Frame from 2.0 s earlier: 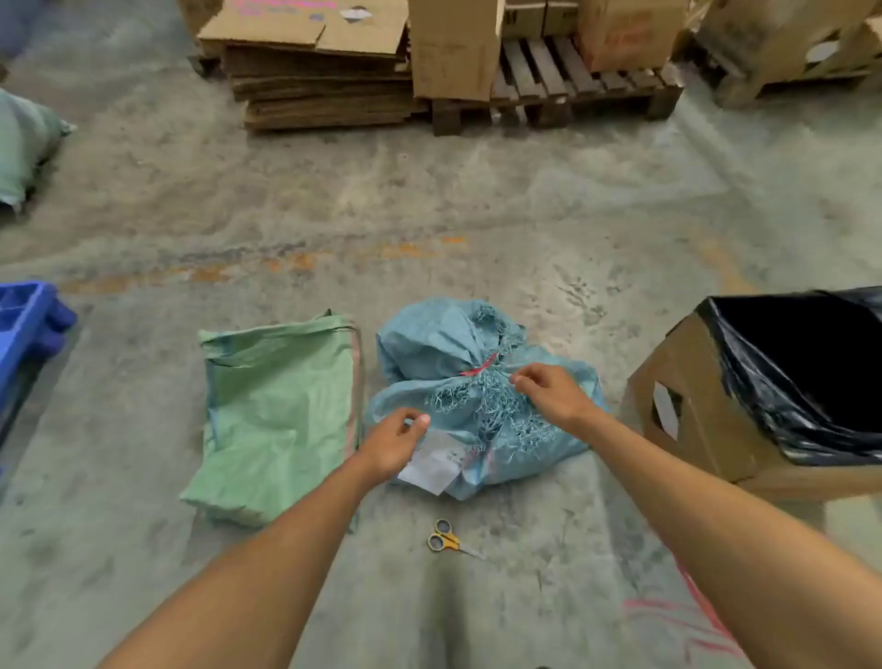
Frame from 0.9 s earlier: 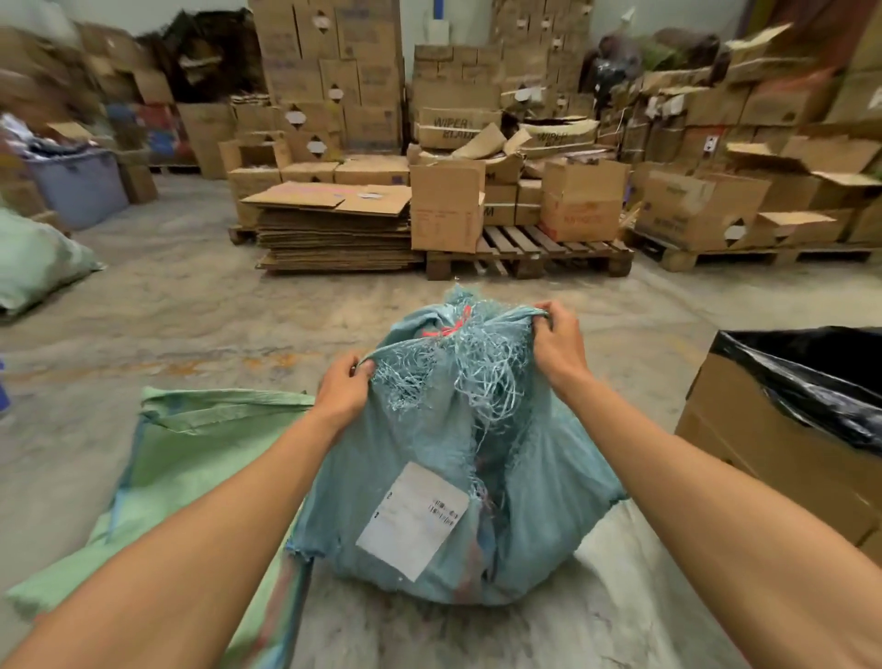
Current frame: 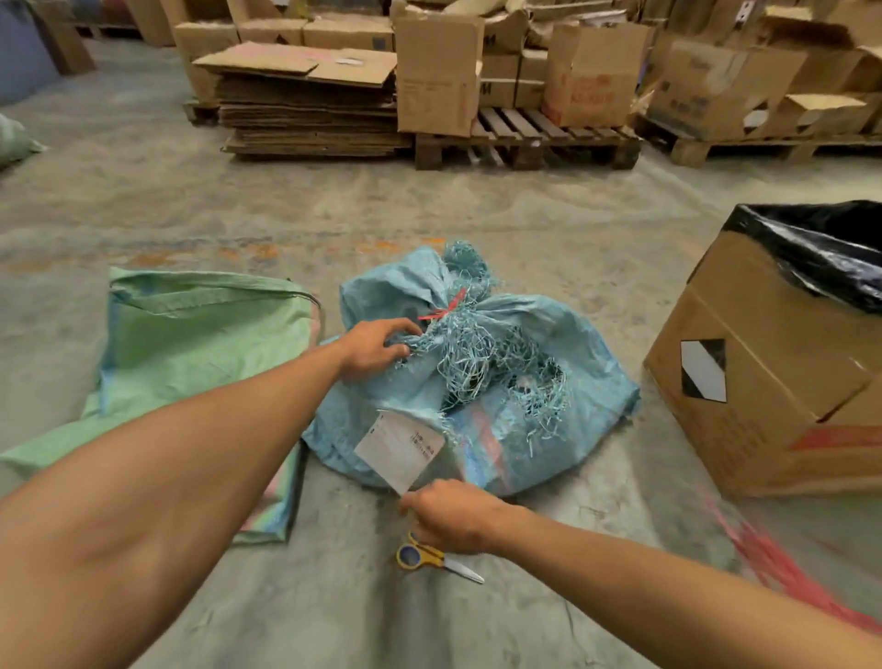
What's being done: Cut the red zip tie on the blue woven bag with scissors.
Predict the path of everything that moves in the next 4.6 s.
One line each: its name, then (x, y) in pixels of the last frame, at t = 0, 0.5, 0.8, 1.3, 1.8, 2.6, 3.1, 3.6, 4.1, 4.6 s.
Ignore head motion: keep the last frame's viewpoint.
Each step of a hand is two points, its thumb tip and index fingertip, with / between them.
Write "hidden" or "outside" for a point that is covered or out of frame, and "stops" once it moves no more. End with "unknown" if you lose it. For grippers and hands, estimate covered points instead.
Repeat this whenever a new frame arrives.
yellow-handled scissors: (434, 557) (436, 573) (437, 583) (458, 573) (450, 570) (503, 307) (479, 336) (473, 330) (474, 321) (478, 320)
red zip tie: (446, 308) (446, 308) (446, 308) (446, 308) (446, 308) (446, 308) (457, 327) (459, 342) (462, 362) (456, 324)
left hand: (406, 351)/(418, 335) (418, 376)/(417, 360) (418, 390)/(413, 373) (416, 395)/(414, 373) (428, 372)/(406, 386) (434, 308)/(435, 315) (447, 336)/(445, 336) (459, 340)/(447, 352) (458, 372)/(450, 369) (446, 314)/(447, 329)
right hand: (414, 520)/(411, 508) (450, 612)/(446, 602) (441, 577)/(431, 568) (484, 582)/(468, 574) (470, 586)/(473, 571) (512, 322)/(497, 305) (473, 352)/(476, 342) (465, 341)/(466, 338) (462, 330)/(468, 331) (467, 338)/(463, 332)

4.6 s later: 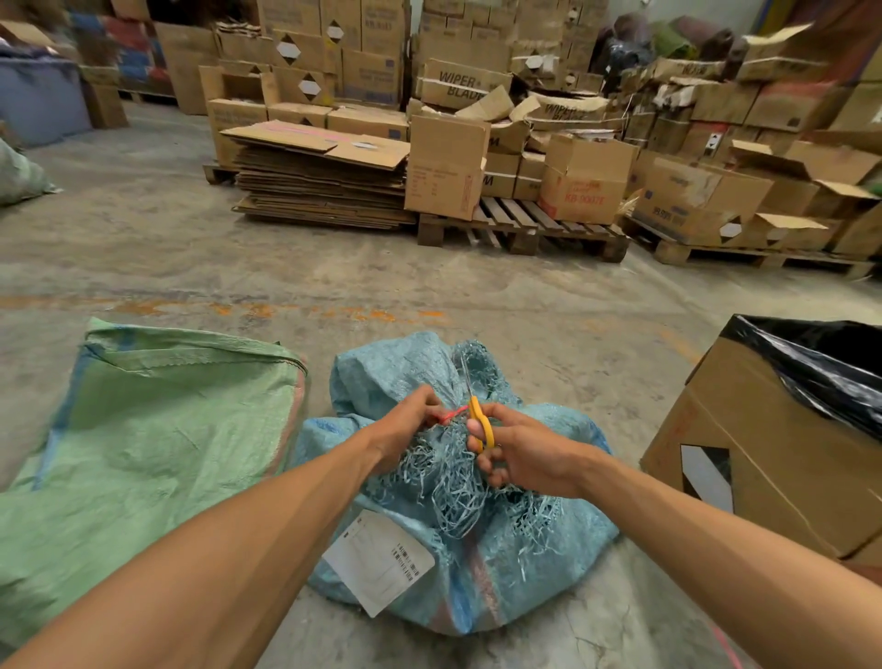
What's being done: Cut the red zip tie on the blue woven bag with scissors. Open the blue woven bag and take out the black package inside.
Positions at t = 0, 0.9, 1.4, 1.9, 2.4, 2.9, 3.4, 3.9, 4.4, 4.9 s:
yellow-handled scissors: (478, 414) (473, 424) (471, 421) (470, 416) (475, 418) (590, 379) outside outside outside outside
red zip tie: (453, 414) (448, 386) (451, 384) (451, 379) (443, 367) (503, 410) outside outside outside outside
left hand: (442, 400)/(443, 418) (454, 410)/(448, 399) (450, 404)/(448, 398) (448, 390)/(448, 395) (437, 380)/(440, 384) (510, 364)/(511, 365) (625, 661)/(623, 663) outside (627, 645)/(617, 660) (497, 432)/(472, 396)
right hand: (465, 431)/(460, 422) (472, 431)/(475, 450) (466, 426)/(475, 440) (464, 421)/(476, 432) (468, 434)/(476, 439) (579, 397)/(582, 402) outside outside outside (532, 469)/(537, 415)

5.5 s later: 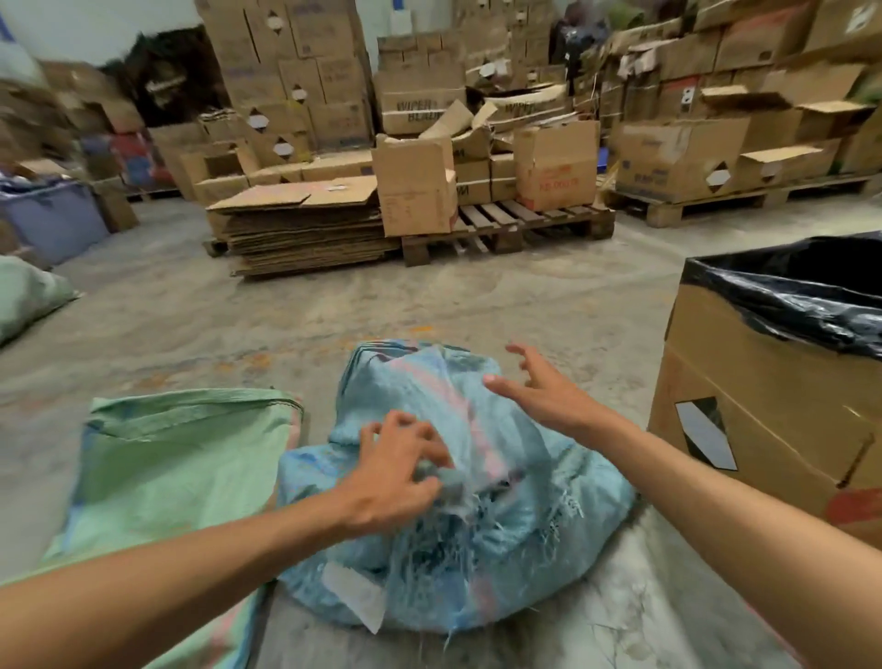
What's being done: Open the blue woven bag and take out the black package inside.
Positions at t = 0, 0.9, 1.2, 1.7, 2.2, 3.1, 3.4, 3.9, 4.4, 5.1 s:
blue woven bag: (452, 494) (454, 544) (457, 543) (461, 503) (400, 506) (419, 475) (407, 486) (405, 472) (411, 473) (409, 480)
left hand: (443, 483)/(456, 477) (458, 516)/(434, 491) (428, 464)/(423, 454) (375, 348)/(388, 367) (318, 338)/(330, 386) (299, 363)/(325, 358) (255, 371)/(308, 356) (243, 366)/(240, 371) (274, 360)/(295, 380) (240, 443)/(236, 468)
right hand: (487, 381)/(498, 352) (514, 525)/(493, 452) (536, 534)/(536, 510) (500, 487)/(551, 536) (512, 405)/(490, 410) (526, 318)/(502, 299) (524, 330)/(515, 347) (469, 359)/(463, 316) (530, 329)/(513, 342) (580, 366)/(561, 326)

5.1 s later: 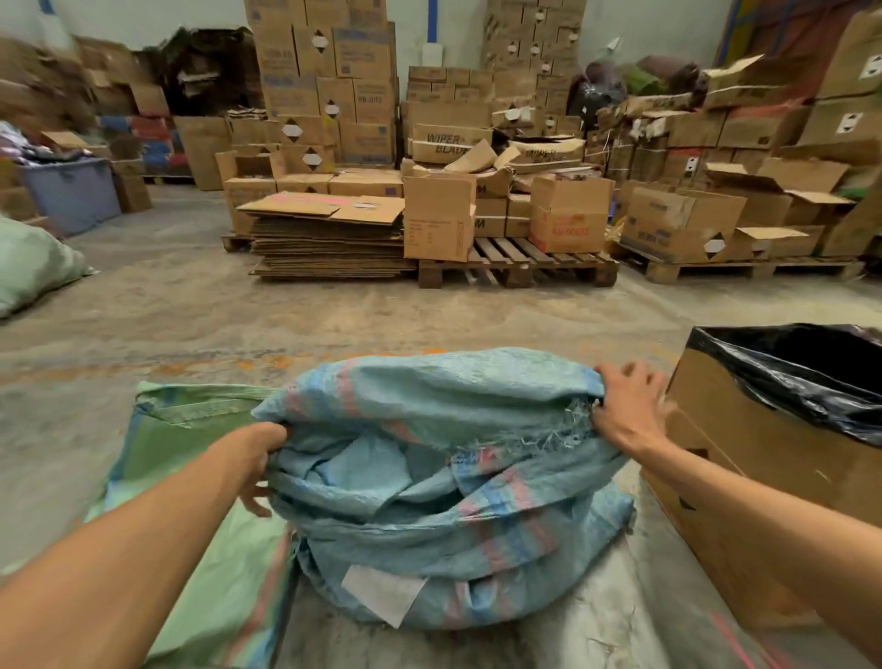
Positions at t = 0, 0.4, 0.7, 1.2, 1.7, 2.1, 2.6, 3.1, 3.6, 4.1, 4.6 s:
blue woven bag: (448, 490) (461, 490) (465, 492) (471, 494) (459, 512) (459, 517) (460, 501) (446, 499) (450, 508) (471, 518) (468, 541)
left hand: (302, 440)/(295, 462) (304, 404)/(313, 408) unknown
right hand: (603, 409)/(589, 373) (619, 400)/(594, 406) unknown

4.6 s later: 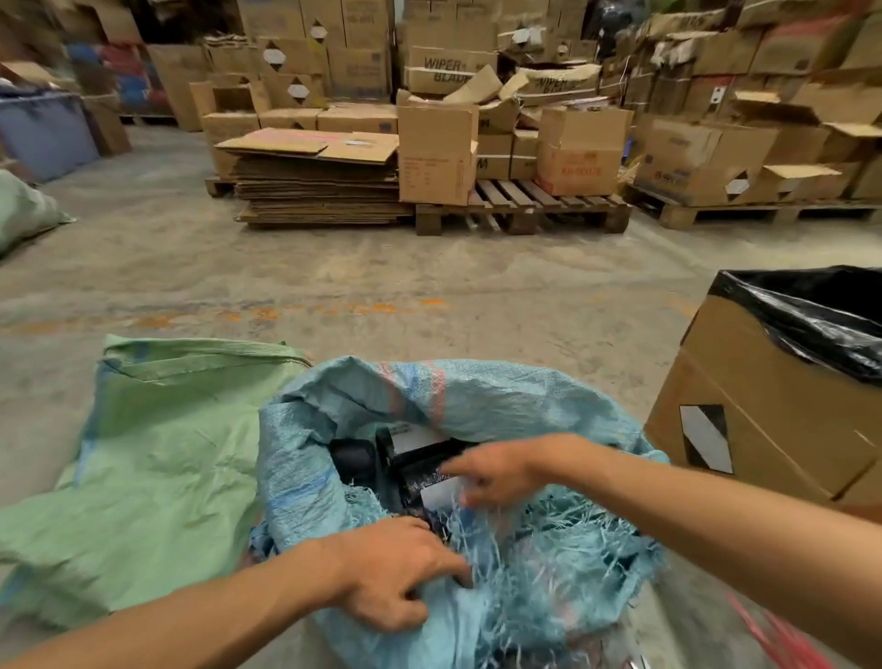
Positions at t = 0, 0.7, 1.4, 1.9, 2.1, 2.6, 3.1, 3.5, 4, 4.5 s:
blue woven bag: (455, 513) (457, 523) (457, 473) (479, 441) (473, 456) (465, 490) stops
flat black package with large label: hidden (488, 418) (488, 418) (488, 418) (488, 418) (488, 418) (486, 421) (485, 370) (489, 355) (437, 553)
small black roll package: hidden (458, 534) hidden hidden hidden hidden (411, 478) (417, 443) (363, 429) outside
left hand: (425, 597)/(471, 572) (444, 538)/(412, 551) (341, 474)/(377, 391) (371, 446)/(404, 371) (390, 449)/(421, 420) (423, 505)/(420, 473) (398, 479)/(407, 476) (400, 440)/(412, 426) (320, 409)/(359, 396) (287, 634)/(294, 626)
right hand: (465, 503)/(456, 488) (484, 447)/(506, 441) (488, 414)/(516, 374) (503, 420)/(531, 370) (504, 419)/(522, 389) (473, 440)/(495, 419) (497, 448)/(499, 405) (518, 404)/(517, 352) (518, 335)/(525, 307) (466, 530)/(464, 504)

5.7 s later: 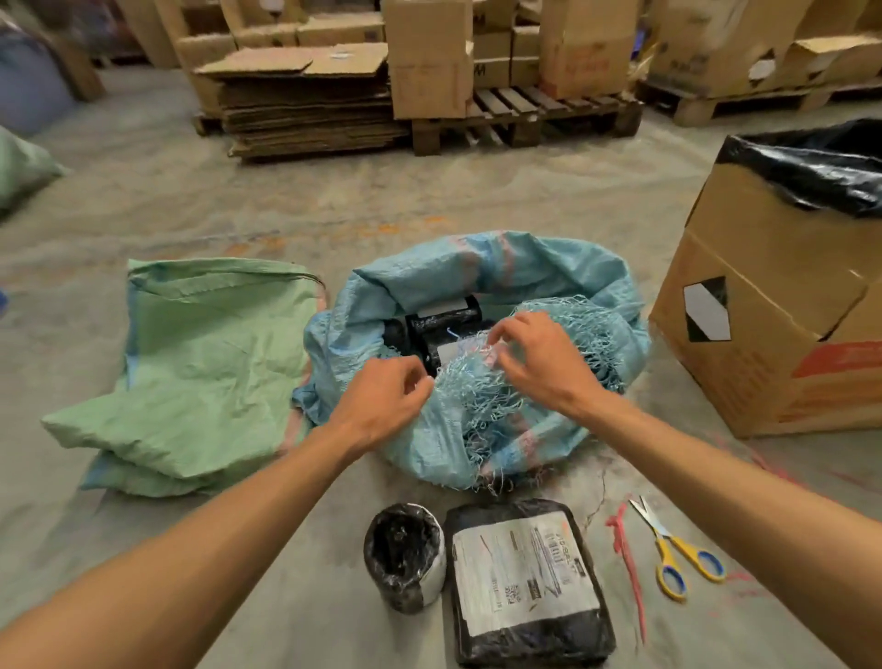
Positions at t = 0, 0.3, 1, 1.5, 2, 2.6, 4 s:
boxy black taped package: (395, 335) (395, 339) (395, 349) (410, 303) (436, 284) (424, 251) (300, 529)
black cylindrical package with label: (458, 350) (458, 350) (435, 335) (467, 307) (508, 257) (524, 225) (432, 429)
left hand: (429, 376)/(421, 396) (398, 335)/(401, 318) (393, 358)/(390, 321) (411, 295)/(382, 281) (441, 260)/(419, 267) (369, 198)/(371, 210) (276, 442)/(283, 471)
right hand: (496, 345)/(491, 344) (461, 324)/(451, 327) (449, 346)/(435, 318) (461, 299)/(479, 288) (509, 246)/(529, 243) (541, 194)/(567, 198) (414, 416)/(443, 403)

